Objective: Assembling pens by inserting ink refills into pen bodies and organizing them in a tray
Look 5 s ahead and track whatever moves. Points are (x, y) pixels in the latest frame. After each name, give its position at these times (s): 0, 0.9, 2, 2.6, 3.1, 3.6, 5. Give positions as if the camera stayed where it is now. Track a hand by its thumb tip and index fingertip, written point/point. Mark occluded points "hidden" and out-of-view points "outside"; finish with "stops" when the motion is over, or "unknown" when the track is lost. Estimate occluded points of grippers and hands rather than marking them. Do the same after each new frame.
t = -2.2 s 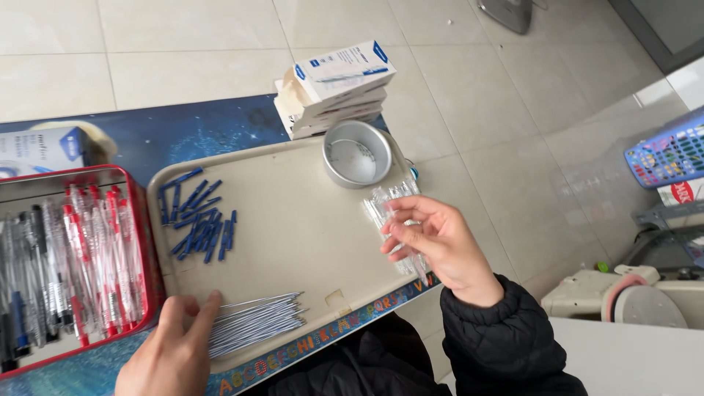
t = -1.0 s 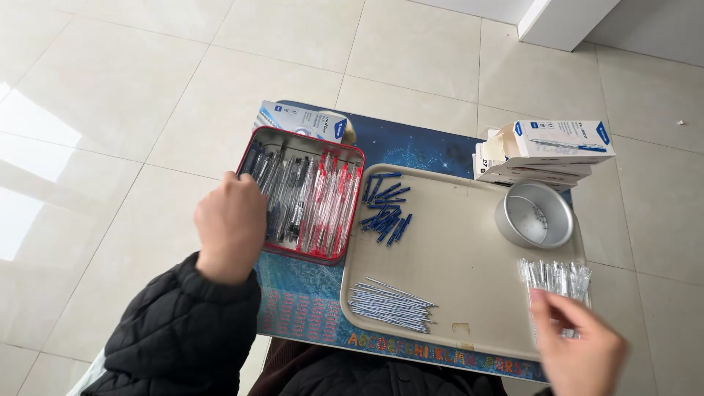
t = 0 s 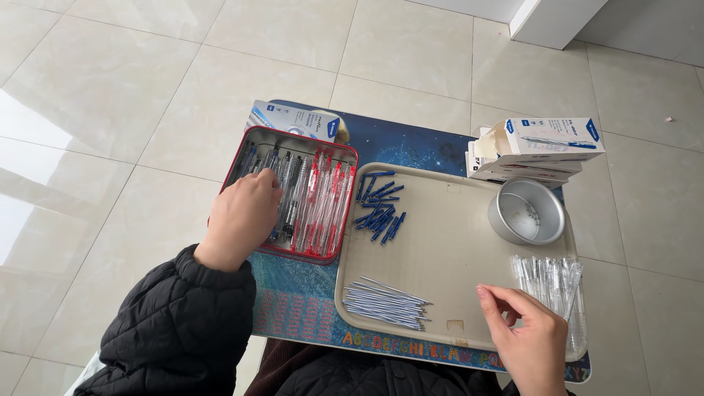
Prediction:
clear pen barrel: hidden (439, 311) (438, 296) (460, 289) (482, 282) (492, 303) (553, 298)
blue-striped ink refill: hidden hidden hidden hidden (431, 280) (439, 294) hidden
left hand: (280, 192)/(268, 195) (404, 326)/(407, 318) (390, 280)/(387, 287) (391, 247)/(399, 237) (401, 284)/(412, 282) (403, 291)/(412, 288) (351, 295)/(372, 276)
right hand: (482, 292)/(482, 297) (441, 331)/(440, 312) (450, 309)/(450, 292) (473, 289)/(466, 287) (507, 276)/(491, 281) (469, 304)/(467, 298) (532, 294)/(543, 287)

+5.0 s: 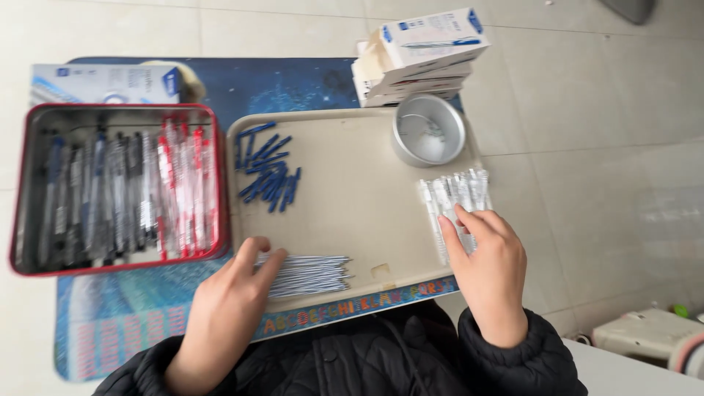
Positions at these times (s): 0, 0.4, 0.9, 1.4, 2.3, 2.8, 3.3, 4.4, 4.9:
clear pen barrel: hidden hidden hidden (315, 279) (385, 278) (373, 277) (349, 299) (365, 267) (364, 260)
blue pen cap: hidden hidden hidden (286, 266) (303, 274) (305, 276) (329, 291) (268, 253) (267, 167)
left hand: (263, 284)/(280, 256) (139, 247)/(149, 243) (59, 201)/(71, 198) (336, 292)/(323, 274) (300, 294)/(301, 280) (307, 294)/(307, 279) (321, 314)/(321, 294) (239, 263)/(244, 265) (263, 200)/(272, 196)
right hand: (443, 223)/(453, 211) (379, 246)/(378, 232) (368, 253)/(366, 237) (338, 281)/(327, 266) (375, 288)/(395, 254) (372, 285)/(382, 265) (360, 302)/(352, 284) (371, 271)/(365, 257) (373, 266)/(368, 253)

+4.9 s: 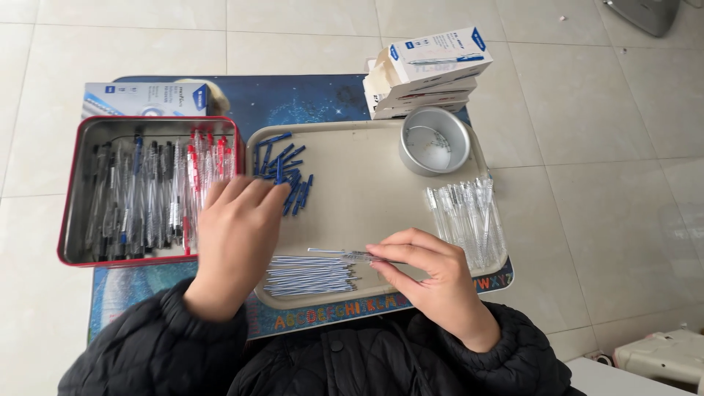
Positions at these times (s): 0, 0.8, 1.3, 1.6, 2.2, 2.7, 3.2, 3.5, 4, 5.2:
clear pen barrel: (365, 256) (493, 208) hidden hidden hidden hidden hidden hidden hidden hidden
blue pen cap: (279, 172) (332, 148) stops
blue-striped ink refill: (328, 251) (318, 240) hidden hidden hidden hidden hidden hidden hidden hidden
clear pen barrel: hidden hidden hidden hidden (143, 155) (363, 270) (374, 277) (356, 269) (368, 256) (365, 235)
blue pen cap: hidden hidden hidden hidden (125, 129) (333, 263) (340, 272) (328, 264) (293, 241) (301, 187)
left hand: (275, 199)/(282, 196) (279, 257)/(288, 245) (286, 277)/(298, 251) (137, 208)/(126, 218) (172, 201)/(172, 202) (336, 282)/(325, 261) (323, 276)/(318, 274) (307, 259)/(304, 272) (265, 246)/(270, 244) (296, 222)/(320, 202)
right hand: (374, 263)/(369, 249) (492, 217)/(494, 211) (498, 210)/(501, 209) (505, 202)/(506, 201) (410, 231)/(408, 223) (358, 280)/(349, 260) (361, 282)/(359, 265) (355, 277)/(354, 265) (370, 263)/(357, 250) (383, 239)/(369, 238)

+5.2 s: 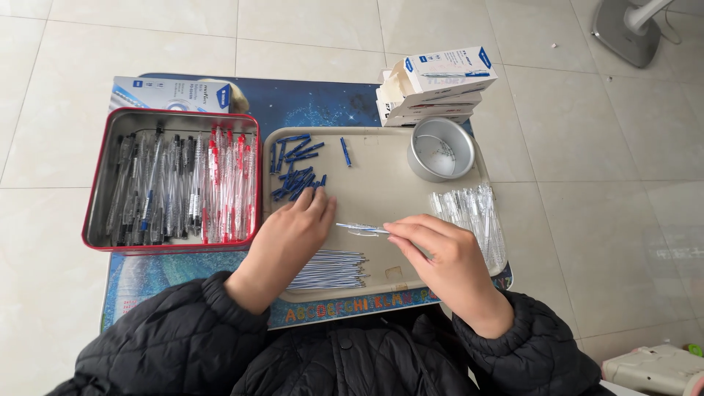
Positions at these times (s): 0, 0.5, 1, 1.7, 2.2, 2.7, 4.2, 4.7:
clear pen barrel: (380, 231) (378, 230) (401, 225) (475, 216) hidden hidden hidden hidden
left hand: (308, 220)/(332, 202) (345, 236)/(365, 220) (303, 245)/(314, 238) (313, 274)/(325, 266) unknown
right hand: (396, 236)/(384, 233) (396, 229)/(382, 229) (420, 228)/(413, 214) (472, 227)/(480, 223) (470, 224)/(478, 222) (451, 227)/(451, 232) (413, 218)/(411, 226) (380, 244)/(379, 240)

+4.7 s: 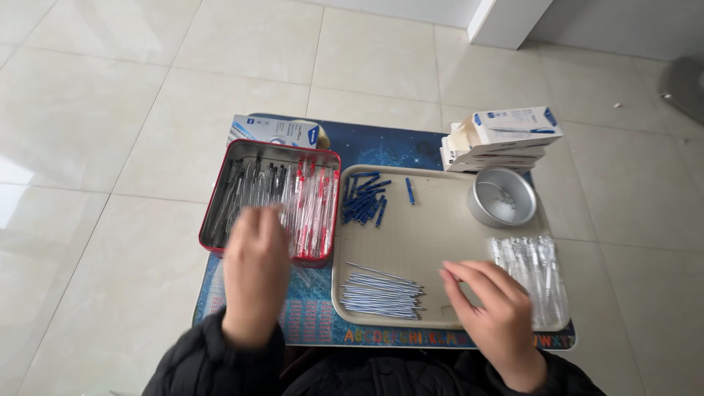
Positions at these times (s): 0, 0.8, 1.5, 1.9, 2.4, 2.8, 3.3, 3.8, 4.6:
clear pen barrel: (280, 211) (279, 201) (450, 293) (445, 298) (440, 295) (439, 291) (446, 277) (455, 267) (468, 281)
blue pen cap: hidden hidden (426, 289) (425, 296) (426, 293) (414, 289) (377, 211) hidden hidden
left hand: (281, 219)/(279, 226) (265, 222)/(263, 217) (418, 299)/(417, 287) (415, 298)/(413, 294) (417, 298)/(417, 291) (402, 287)/(396, 292) (374, 221)/(373, 223) (410, 283)/(416, 270) (375, 288)/(401, 265)
right hand: (447, 274)/(447, 270) (456, 283)/(455, 280) (452, 294)/(451, 275) (444, 301)/(446, 282) (443, 301)/(445, 282) (443, 297)/(445, 281) (455, 283)/(450, 269) (474, 266)/(455, 263) (450, 275)/(444, 277)

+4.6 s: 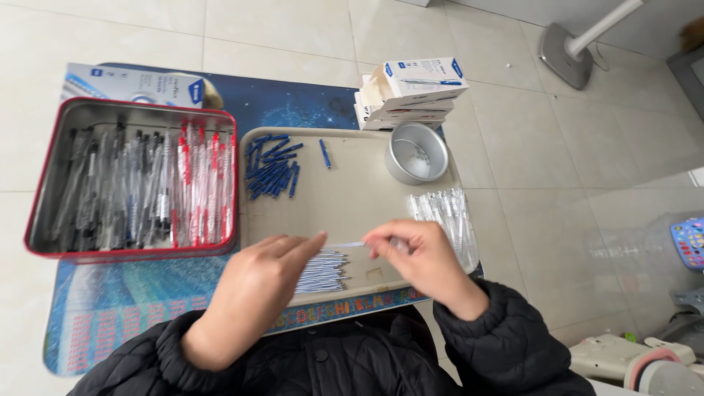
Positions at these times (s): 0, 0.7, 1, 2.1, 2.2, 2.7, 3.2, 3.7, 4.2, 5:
clear pen barrel: (391, 242) (449, 169) (458, 207) hidden hidden hidden hidden hidden hidden hidden
left hand: (294, 265)/(320, 235) (285, 263)/(303, 239) (279, 268)/(300, 243) (86, 207)/(98, 215) (89, 208)/(103, 213) (101, 198)/(107, 199) (106, 213)/(114, 211) (113, 213)/(104, 224) (134, 218)/(116, 234) (346, 286)/(335, 276)
right hand: (372, 239)/(366, 241) (439, 173)/(439, 183) (462, 216)/(451, 208) (387, 256)/(395, 238) (381, 256)/(387, 240) (382, 258)/(388, 247) (383, 257)/(388, 249) (390, 254)/(383, 251) (399, 270)/(393, 266) (377, 282)/(388, 269)

